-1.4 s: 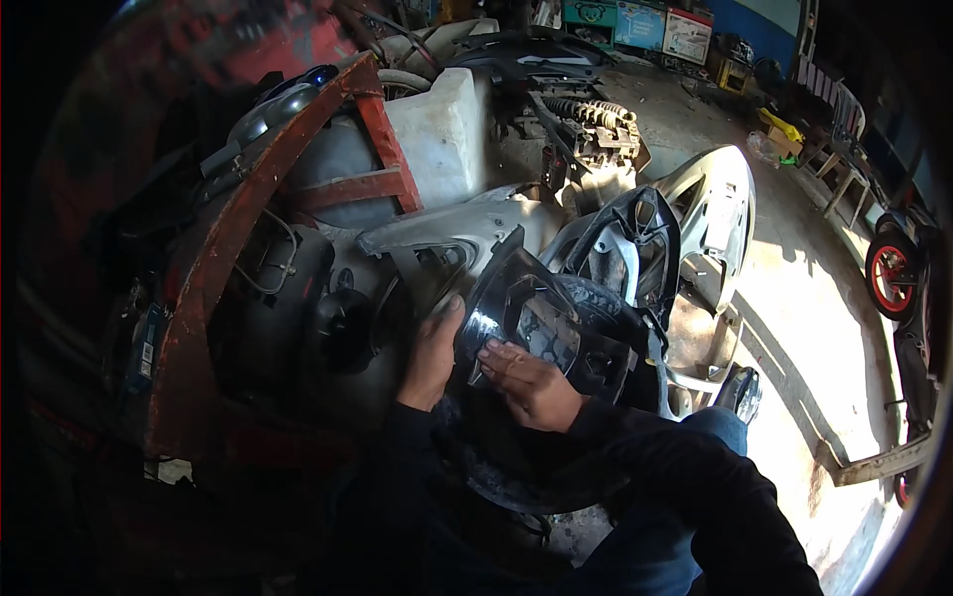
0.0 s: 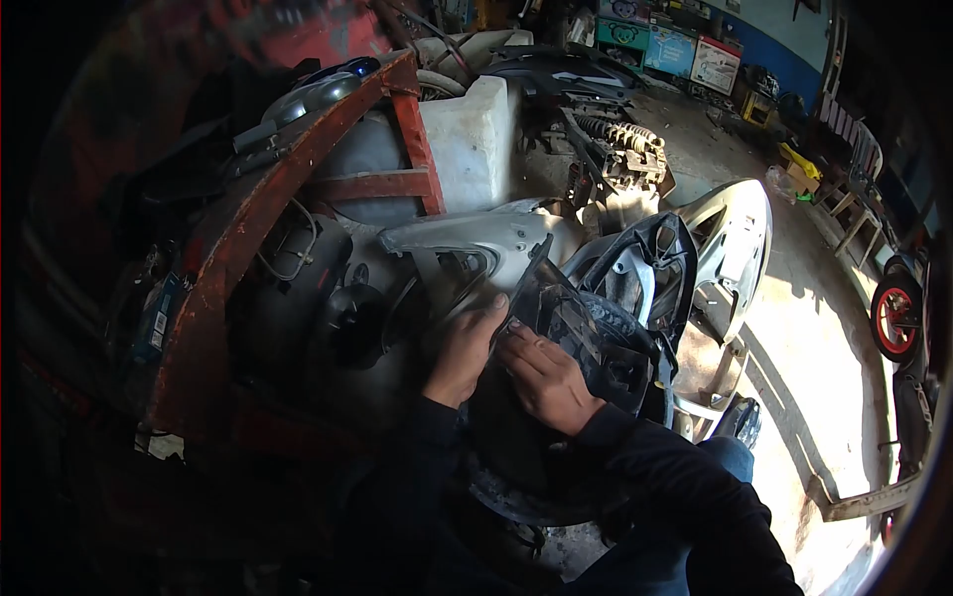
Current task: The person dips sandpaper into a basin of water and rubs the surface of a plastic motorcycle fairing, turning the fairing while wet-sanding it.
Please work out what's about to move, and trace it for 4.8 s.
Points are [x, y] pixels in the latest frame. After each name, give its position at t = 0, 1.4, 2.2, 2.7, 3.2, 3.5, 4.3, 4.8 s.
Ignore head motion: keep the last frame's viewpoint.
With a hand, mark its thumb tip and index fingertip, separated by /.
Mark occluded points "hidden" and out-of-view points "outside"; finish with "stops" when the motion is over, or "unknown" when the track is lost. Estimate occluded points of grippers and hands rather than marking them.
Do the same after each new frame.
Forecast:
black plastic motorcycle fairing: [560, 331] [556, 334] [560, 321] [566, 318] [565, 317] [552, 334] [540, 341] [539, 335]
small piece of sandpaper: [506, 329] [518, 374] [511, 326] [513, 318] [510, 328] [522, 314] [550, 286] [538, 310]
left hand: [497, 297]/[512, 321] [497, 299]/[506, 327] [475, 301]/[491, 334] [481, 297]/[496, 331] [483, 300]/[489, 337] [477, 303]/[480, 340] [469, 305]/[490, 317] [467, 301]/[485, 307]
right hand: [518, 376]/[501, 351] [531, 404]/[513, 378] [532, 354]/[516, 330] [528, 356]/[510, 335] [522, 358]/[511, 338] [538, 356]/[516, 328] [551, 324]/[544, 288] [547, 344]/[532, 318]

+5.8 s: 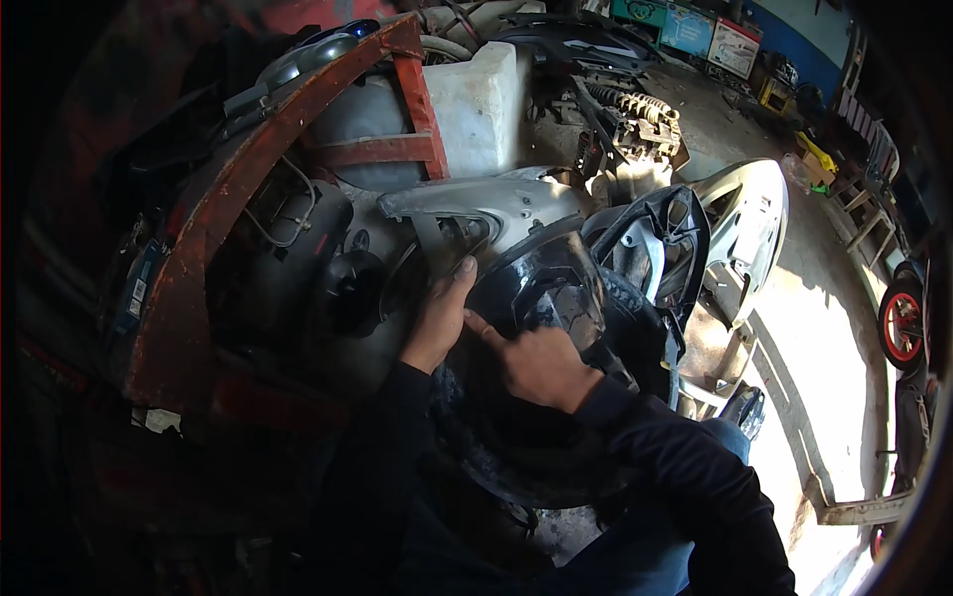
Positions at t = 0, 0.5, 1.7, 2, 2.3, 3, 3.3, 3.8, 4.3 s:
black plastic motorcycle fairing: [542, 304] hidden [554, 343] [539, 349] [541, 335] [557, 341] stops
right hand: [512, 369]/[475, 309] [554, 320]/[537, 249] [473, 317]/[482, 296] [455, 328]/[462, 311] [456, 345]/[461, 330] [483, 293]/[493, 281] [486, 307]/[492, 297] [490, 301]/[494, 290] [494, 299]/[498, 287]

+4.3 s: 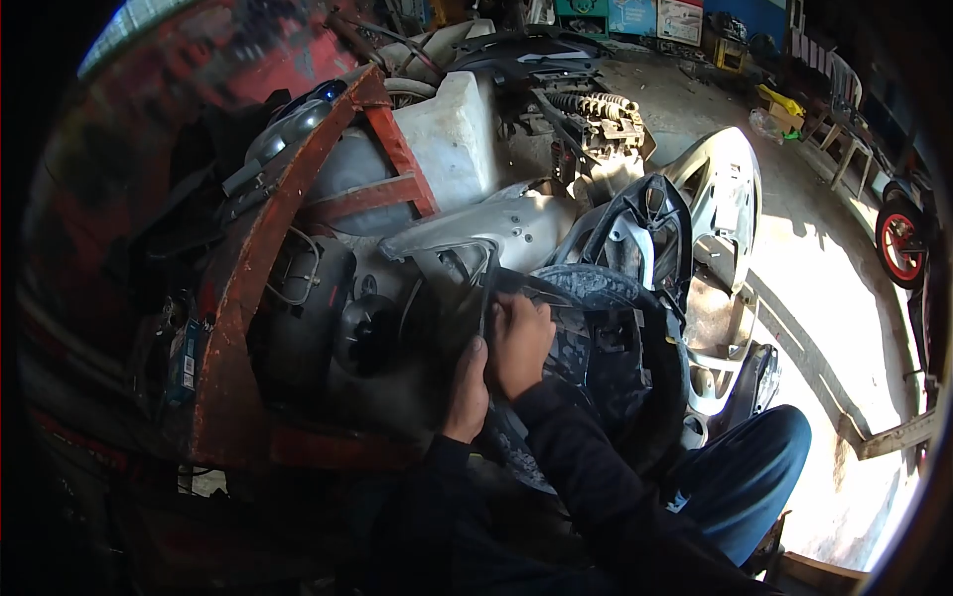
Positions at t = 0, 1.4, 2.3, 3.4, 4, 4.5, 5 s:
small piece of sandpaper: hidden [520, 305] [509, 357] hidden [514, 363] hidden hidden
left hand: [472, 339]/[498, 334] [482, 338]/[505, 342] [469, 325]/[497, 326] stops
right hand: [502, 318]/[503, 306] [519, 317]/[520, 311] [510, 360]/[507, 355] [492, 347]/[494, 346] [515, 367]/[515, 361] [515, 334]/[516, 328] [492, 320]/[494, 316]

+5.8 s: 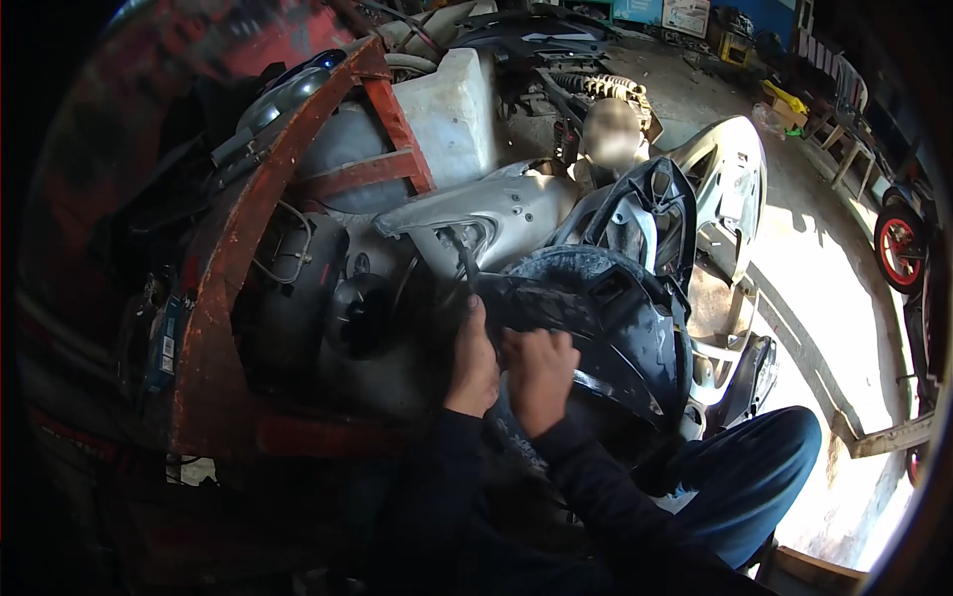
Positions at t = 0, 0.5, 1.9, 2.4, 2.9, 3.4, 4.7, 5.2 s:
black plastic motorcycle fairing: [578, 334] [575, 332] [548, 305] [547, 311] [524, 301] [531, 319] [575, 322] [582, 319]
small piece of sandpaper: hidden hidden [545, 234] [582, 278] [610, 314] [630, 340] [517, 307] [519, 320]
left hand: [467, 299]/[489, 302] [460, 292]/[491, 293] [483, 300]/[507, 283] [503, 305]/[488, 272] [448, 265]/[443, 253] [444, 285]/[441, 270] [497, 343]/[495, 344] [502, 355]/[506, 349]
right hand: [511, 349]/[509, 337] [519, 362]/[522, 352] [545, 237]/[551, 228] [570, 303]/[569, 265] [612, 365]/[610, 357] [629, 352]/[623, 347] [531, 342]/[514, 318] [530, 344]/[517, 323]

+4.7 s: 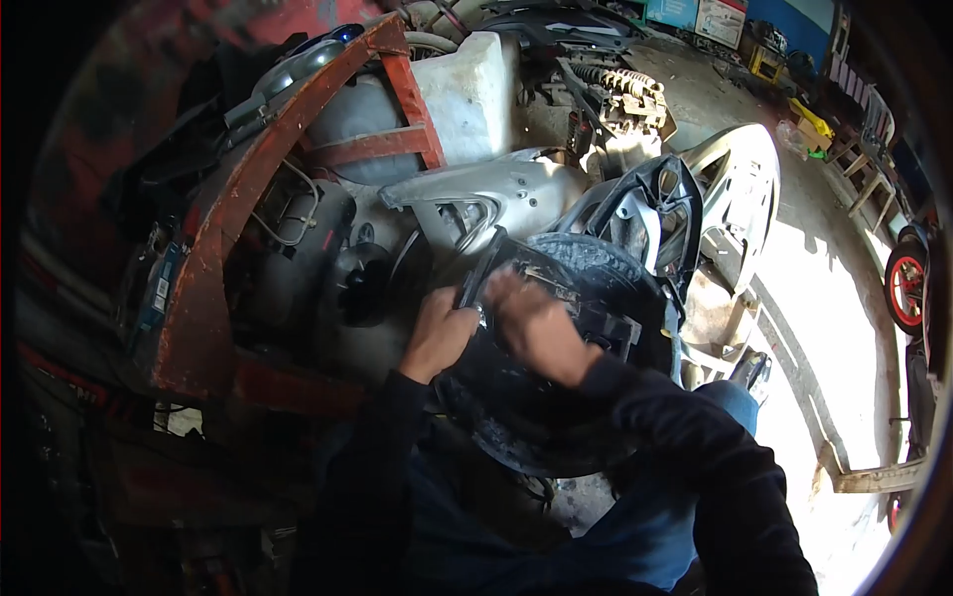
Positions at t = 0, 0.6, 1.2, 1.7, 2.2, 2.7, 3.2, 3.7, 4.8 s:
small piece of sandpaper: [497, 283] [497, 296] [527, 255] [528, 250] [530, 246] [524, 262] [514, 279] [515, 283] [535, 259]
left hand: [472, 316]/[472, 317] [475, 328]/[481, 322] [481, 323]/[484, 319] [486, 317]/[486, 315] [482, 308]/[483, 305] [482, 308]/[484, 306] [483, 307]/[481, 302] stops
right hand: [508, 319]/[493, 293] [506, 321]/[496, 298] [524, 297]/[513, 270] [526, 288]/[518, 265] [531, 282]/[521, 266] [531, 292]/[521, 279] [525, 293]/[516, 276] [528, 294]/[519, 277] [531, 294]/[530, 265]

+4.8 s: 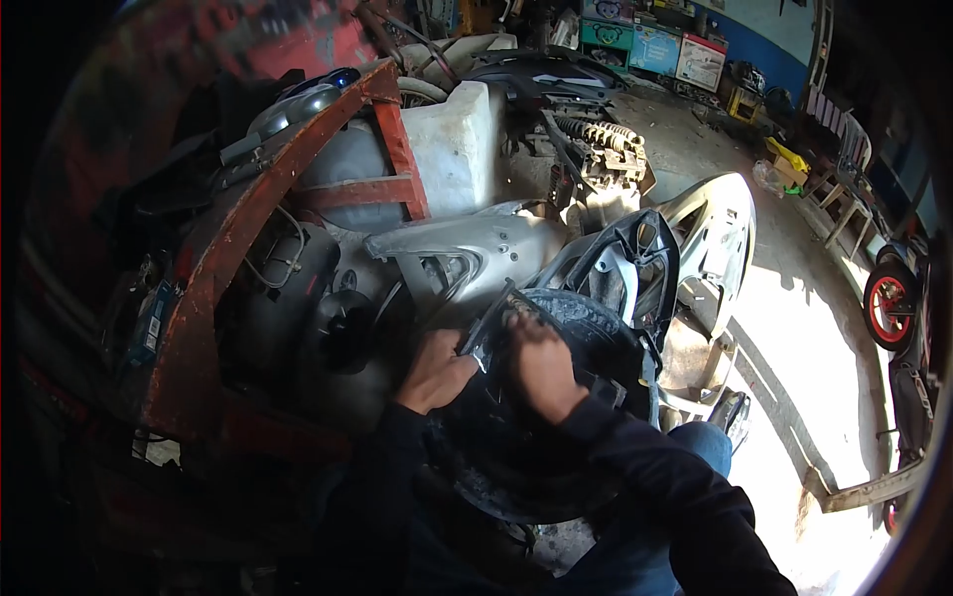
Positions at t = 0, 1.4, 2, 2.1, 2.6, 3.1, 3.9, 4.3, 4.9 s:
black plastic motorcycle fairing: [524, 361] [526, 359] [525, 361] [540, 349] [532, 354] [531, 357] [518, 364] stops
small piece of sandpaper: [517, 319] [516, 320] [517, 304] [500, 336] [504, 324] [503, 331] [523, 300] [514, 317] [523, 303]
right hand: [513, 352]/[512, 325] [522, 346]/[513, 326] [516, 331]/[507, 316] [512, 339]/[500, 324] [521, 334]/[510, 317] [516, 353]/[513, 344] [533, 332]/[517, 310] [527, 342]/[513, 322] [528, 345]/[512, 320]

